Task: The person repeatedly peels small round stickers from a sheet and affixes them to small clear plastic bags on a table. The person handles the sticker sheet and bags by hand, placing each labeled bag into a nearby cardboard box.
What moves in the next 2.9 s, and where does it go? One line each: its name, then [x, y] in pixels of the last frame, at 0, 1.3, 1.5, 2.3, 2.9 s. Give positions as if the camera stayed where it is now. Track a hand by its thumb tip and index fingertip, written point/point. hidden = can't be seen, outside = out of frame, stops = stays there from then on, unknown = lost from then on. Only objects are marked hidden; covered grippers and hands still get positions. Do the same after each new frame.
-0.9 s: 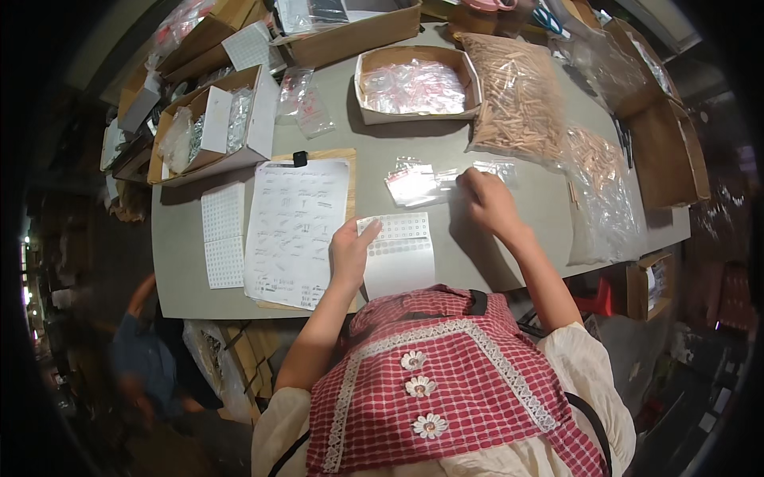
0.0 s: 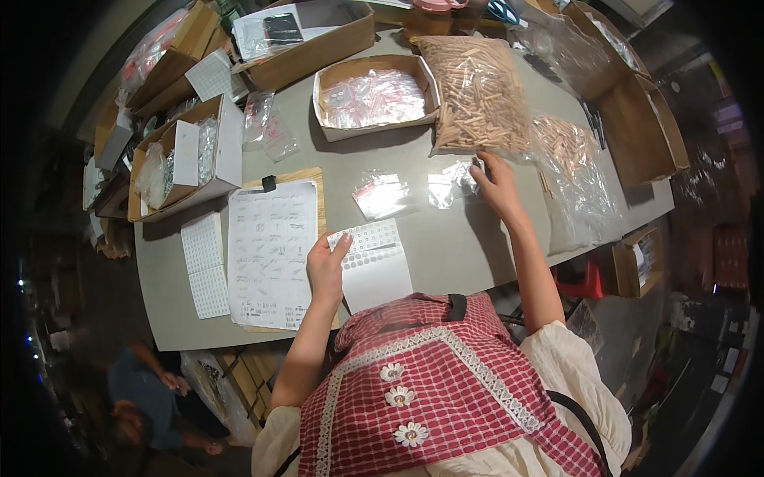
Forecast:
white sheet of round stickers: [371, 265] [387, 273] [397, 283] [413, 269] [394, 264]
left hand: [346, 236]/[349, 234] [356, 246]/[354, 250] [370, 254]/[369, 266] [385, 227]/[389, 246] [351, 244]/[358, 249]
right hand: [469, 172]/[476, 152] [372, 235]/[363, 217] [390, 252]/[382, 242] [413, 246]/[405, 236] [407, 199]/[408, 194]

